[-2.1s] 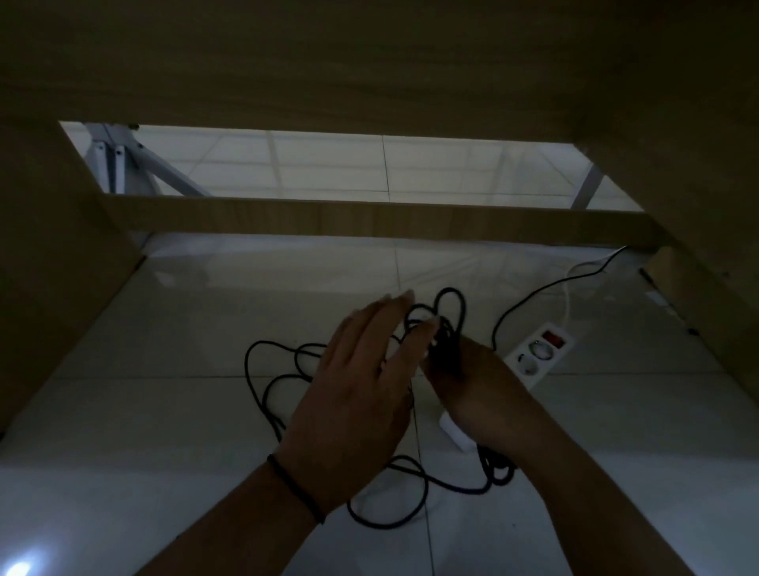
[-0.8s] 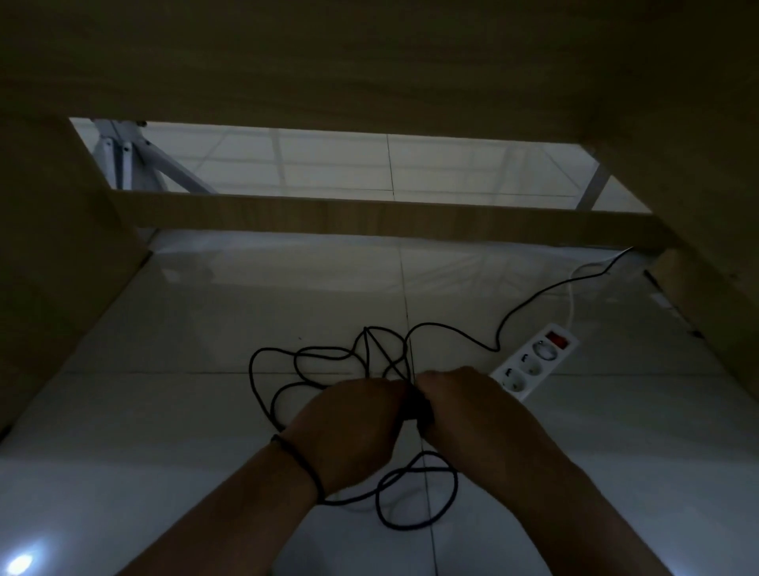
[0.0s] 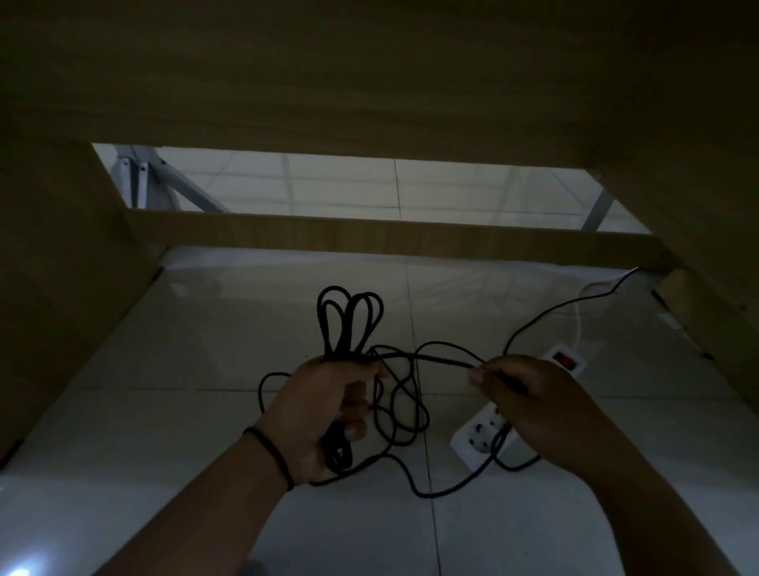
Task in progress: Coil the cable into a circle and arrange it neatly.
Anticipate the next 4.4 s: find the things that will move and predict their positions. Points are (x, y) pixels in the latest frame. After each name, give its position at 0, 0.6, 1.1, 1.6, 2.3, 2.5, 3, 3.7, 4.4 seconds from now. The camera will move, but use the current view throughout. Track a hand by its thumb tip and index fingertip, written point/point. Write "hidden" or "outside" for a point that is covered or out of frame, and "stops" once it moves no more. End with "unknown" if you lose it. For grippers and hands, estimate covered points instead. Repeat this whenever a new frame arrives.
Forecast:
long black cable: (344, 371) (368, 383) (374, 381) (378, 387) (314, 353) (308, 358) (265, 335) (197, 325) (280, 342)
left hand: (378, 366)/(385, 373) (389, 358)/(405, 380) (376, 335)/(393, 374) (395, 344)/(415, 367) (310, 307)/(322, 327) (301, 296)/(313, 325) (256, 273)/(263, 321) (192, 272)/(200, 305) (272, 281)/(282, 307)
right hand: (472, 366)/(469, 387) (451, 345)/(438, 332) (417, 366)/(412, 359) (405, 367)/(388, 360) (373, 411)/(395, 383) (375, 420)/(387, 392) (464, 350)/(454, 356) (477, 398)/(471, 406) (371, 404)/(373, 431)

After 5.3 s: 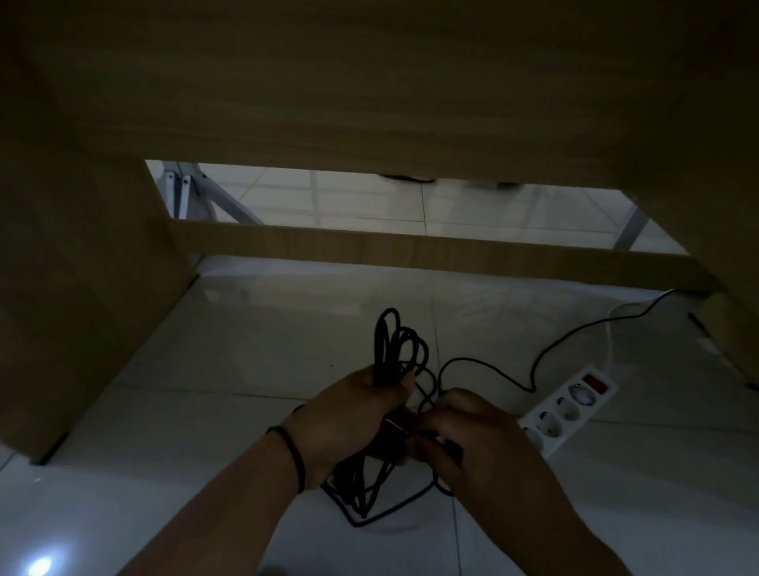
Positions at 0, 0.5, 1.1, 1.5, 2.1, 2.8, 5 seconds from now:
long black cable: (383, 416) (387, 410) (371, 404) (398, 424) (345, 375) (296, 356) (436, 405)
left hand: (418, 368)/(421, 386) (429, 380)/(414, 412) (432, 391)/(413, 417) (440, 399)/(442, 429) (370, 320)/(358, 364) (304, 299)/(309, 339) (476, 431)/(456, 453)
right hand: (410, 438)/(408, 448) (417, 420)/(425, 427) (475, 380)/(494, 416) (467, 373)/(470, 403) (476, 397)/(468, 383) (511, 377)/(507, 371) (441, 425)/(436, 438)

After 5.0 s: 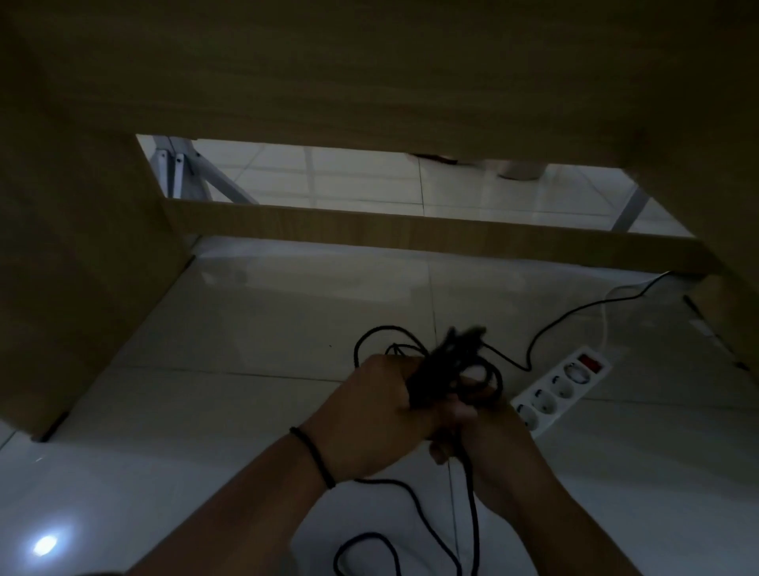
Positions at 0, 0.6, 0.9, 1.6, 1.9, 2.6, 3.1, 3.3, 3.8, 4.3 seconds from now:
long black cable: (433, 380) (303, 323) (330, 340) (374, 366) (380, 364) (310, 338) (358, 354) (379, 358) (391, 369) (406, 374)
left hand: (473, 403)/(453, 425) (317, 267)/(324, 290) (354, 283)/(367, 304) (395, 321)/(384, 349) (387, 312)/(402, 345) (300, 282)/(311, 312) (359, 292)/(367, 340) (381, 304)/(390, 347) (403, 315)/(416, 356) (417, 331)/(434, 350)
right hand: (438, 400)/(433, 412) (428, 361)/(437, 330) (399, 375)/(387, 382) (413, 366)/(390, 358) (410, 374)/(386, 357) (408, 384)/(405, 413) (364, 423)/(384, 338) (370, 409)/(368, 393) (383, 429)/(374, 423) (402, 403)/(428, 432)

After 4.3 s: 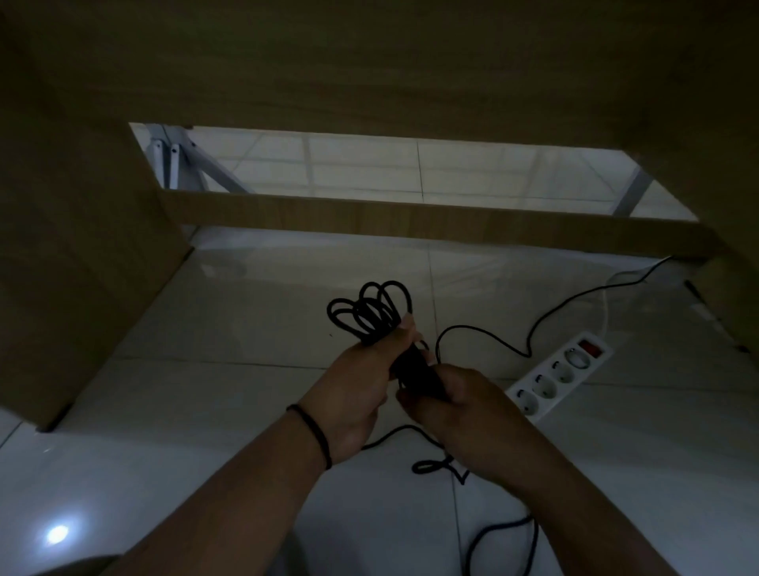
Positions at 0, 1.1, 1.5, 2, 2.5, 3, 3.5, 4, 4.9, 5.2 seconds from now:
long black cable: (406, 359) (366, 359) (394, 377) (389, 363) (330, 337) (433, 349) (466, 374) (450, 364) (420, 390) (429, 395)
left hand: (416, 316)/(433, 335) (395, 323)/(385, 345) (409, 329)/(411, 354) (386, 304)/(413, 338) (319, 277)/(329, 310) (445, 359)/(442, 347) (468, 401)/(446, 411) (431, 375)/(426, 390) (415, 393)/(419, 373) (428, 380)/(432, 364)
right hand: (402, 387)/(428, 415) (491, 345)/(483, 357) (427, 346)/(412, 322) (410, 364)/(391, 340) (391, 378)/(410, 409) (404, 344)/(397, 327) (461, 330)/(453, 366) (461, 321)/(439, 333) (453, 432)/(456, 420) (434, 391)/(427, 381)

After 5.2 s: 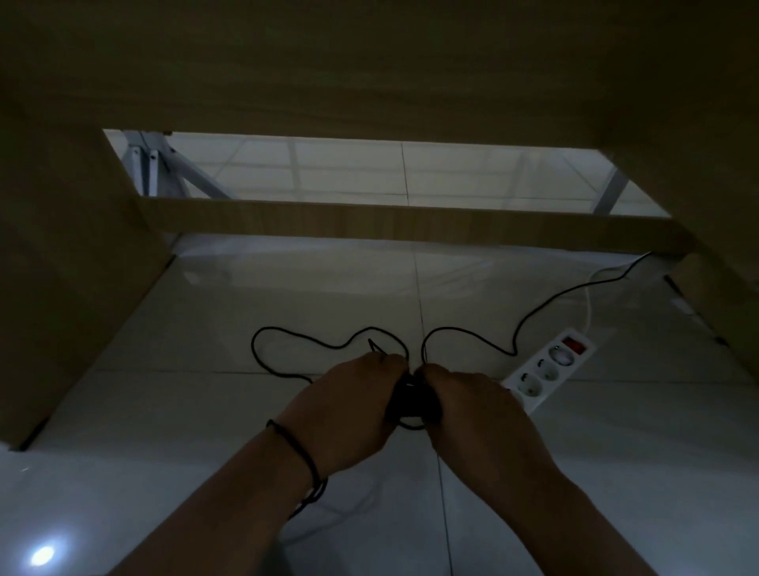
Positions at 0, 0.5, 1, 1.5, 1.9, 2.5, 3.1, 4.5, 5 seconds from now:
long black cable: (413, 398) (450, 385) (493, 403) (462, 390) (462, 390) (542, 356) (573, 351) (603, 349) (536, 362)
left hand: (411, 383)/(416, 367) (419, 386)/(420, 344) (363, 309)/(351, 328) (415, 354)/(436, 360) (441, 375)/(453, 378) (405, 380)/(417, 371) (328, 335)/(339, 334) (416, 379)/(423, 384) (381, 355)/(390, 350)
right hand: (417, 394)/(410, 384) (446, 383)/(460, 410) (433, 380)/(470, 414) (434, 335)/(427, 373) (436, 331)/(425, 357) (555, 296)/(546, 316) (563, 293)/(549, 313) (597, 284)/(580, 297) (524, 302)/(509, 321)

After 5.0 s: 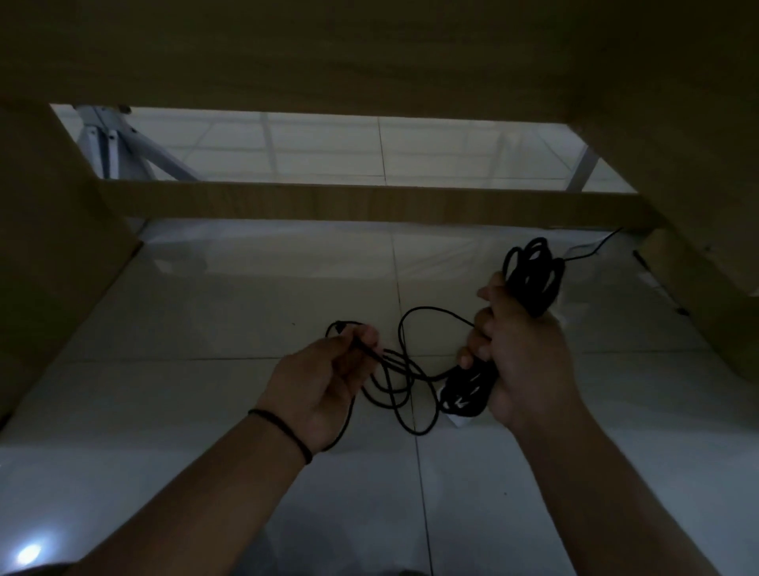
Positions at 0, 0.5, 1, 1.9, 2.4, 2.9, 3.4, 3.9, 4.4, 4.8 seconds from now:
long black cable: (504, 333) (447, 353) (421, 367) (446, 380) (511, 354) (453, 365) (444, 351) (488, 330) (524, 323) (385, 377)
left hand: (354, 332)/(362, 327) (399, 339)/(414, 340) (411, 351)/(415, 311) (352, 316)/(365, 299) (342, 307)/(333, 324) (360, 314)/(379, 309) (403, 367)/(418, 371) (421, 355)/(414, 375) (400, 376)/(411, 374) (432, 348)/(431, 345)
right hand: (492, 274)/(477, 293) (430, 305)/(428, 333) (405, 311)/(390, 330) (391, 343)/(402, 384) (461, 312)/(466, 342) (413, 319)/(422, 355) (403, 307)/(402, 324) (475, 273)/(469, 315) (513, 270)/(507, 309) (369, 347)/(380, 306)

